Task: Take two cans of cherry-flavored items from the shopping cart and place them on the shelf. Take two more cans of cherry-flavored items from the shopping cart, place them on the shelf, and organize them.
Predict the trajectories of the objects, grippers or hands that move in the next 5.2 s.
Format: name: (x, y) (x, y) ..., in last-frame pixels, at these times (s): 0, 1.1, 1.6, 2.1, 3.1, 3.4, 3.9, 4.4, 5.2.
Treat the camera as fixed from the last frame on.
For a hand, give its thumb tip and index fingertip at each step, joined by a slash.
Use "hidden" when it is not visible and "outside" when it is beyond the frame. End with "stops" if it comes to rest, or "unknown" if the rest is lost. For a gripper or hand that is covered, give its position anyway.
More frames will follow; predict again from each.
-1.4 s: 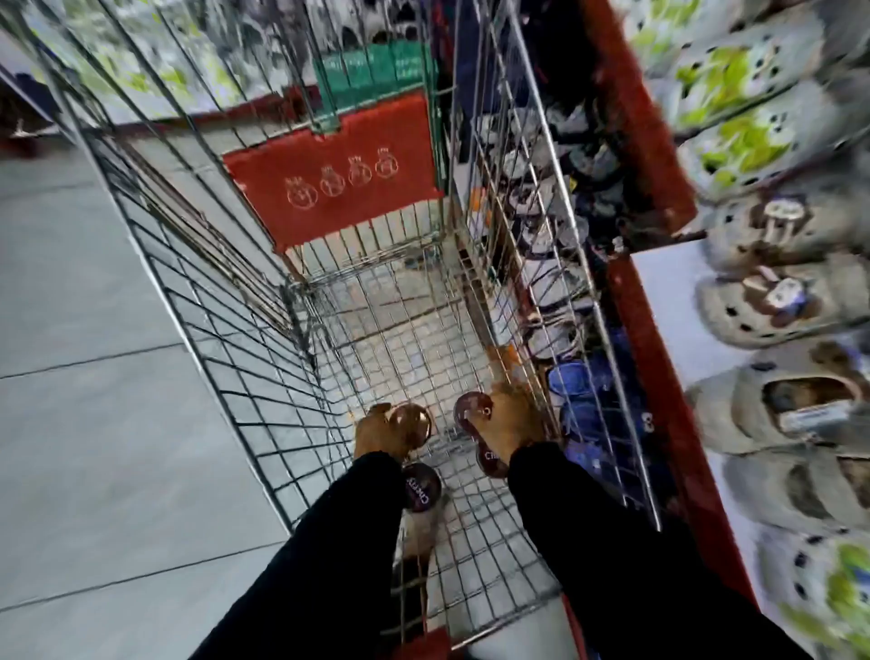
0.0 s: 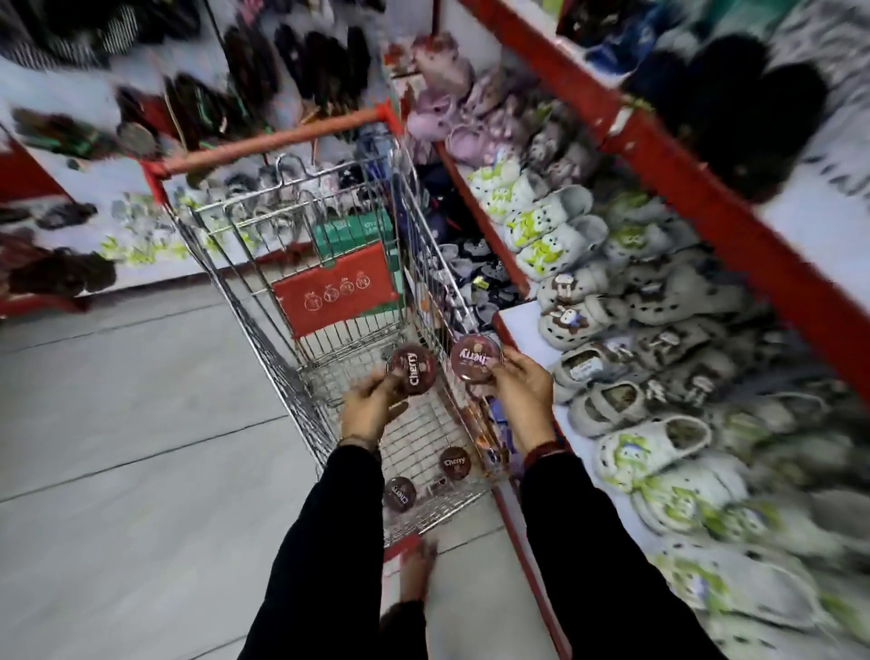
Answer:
round maroon Cherry tin: (412, 369) outside outside outside stops
round maroon Cherry tin: (476, 358) outside outside outside stops
round maroon Cherry tin: (398, 494) hidden hidden hidden hidden hidden hidden (406, 485) (412, 402)
round maroon Cherry tin: (455, 464) (455, 464) (455, 464) (455, 464) (455, 464) (455, 464) (455, 464) (452, 461) (474, 384)
left hand: (402, 375)/(402, 378) outside outside outside (603, 300)/(569, 212) (421, 332)/(394, 286) (401, 444)/(379, 436) (403, 478)/(390, 477) (403, 404)/(399, 408)
right hand: (489, 368)/(497, 354) outside outside outside (689, 325)/(745, 242) (466, 343)/(480, 291) (436, 438)/(449, 421) (440, 470)/(462, 446) (487, 392)/(486, 381)

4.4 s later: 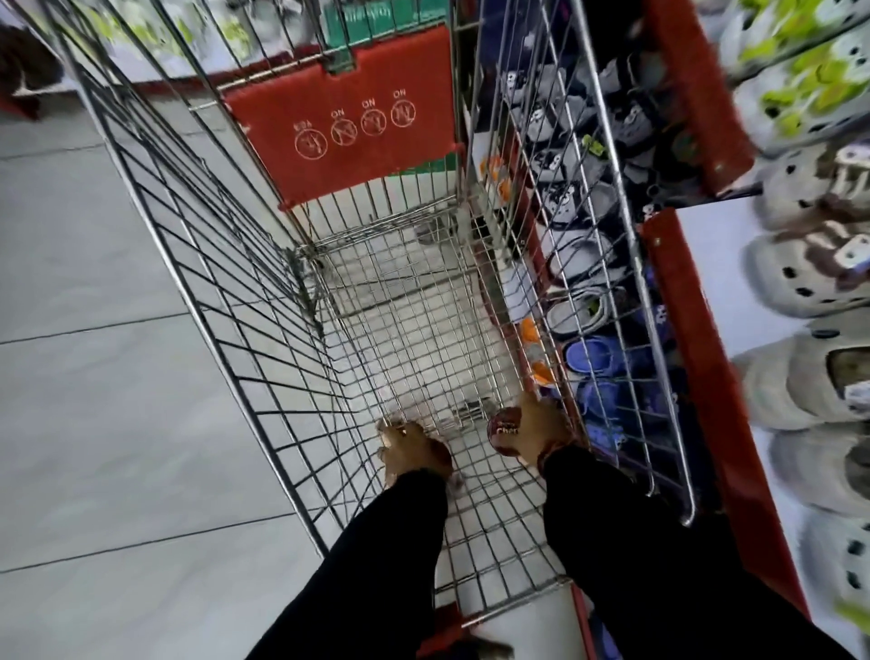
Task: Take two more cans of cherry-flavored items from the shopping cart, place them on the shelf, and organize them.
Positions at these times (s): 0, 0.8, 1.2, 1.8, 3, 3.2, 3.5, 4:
round maroon Cherry tin: (436, 456) (490, 425) hidden hidden hidden hidden hidden hidden
round maroon Cherry tin: (507, 430) (635, 396) hidden hidden hidden hidden hidden hidden
left hand: (434, 447)/(414, 434) (467, 418)/(454, 407) unknown
right hand: (489, 443)/(523, 407) (671, 429)/(656, 388) unknown

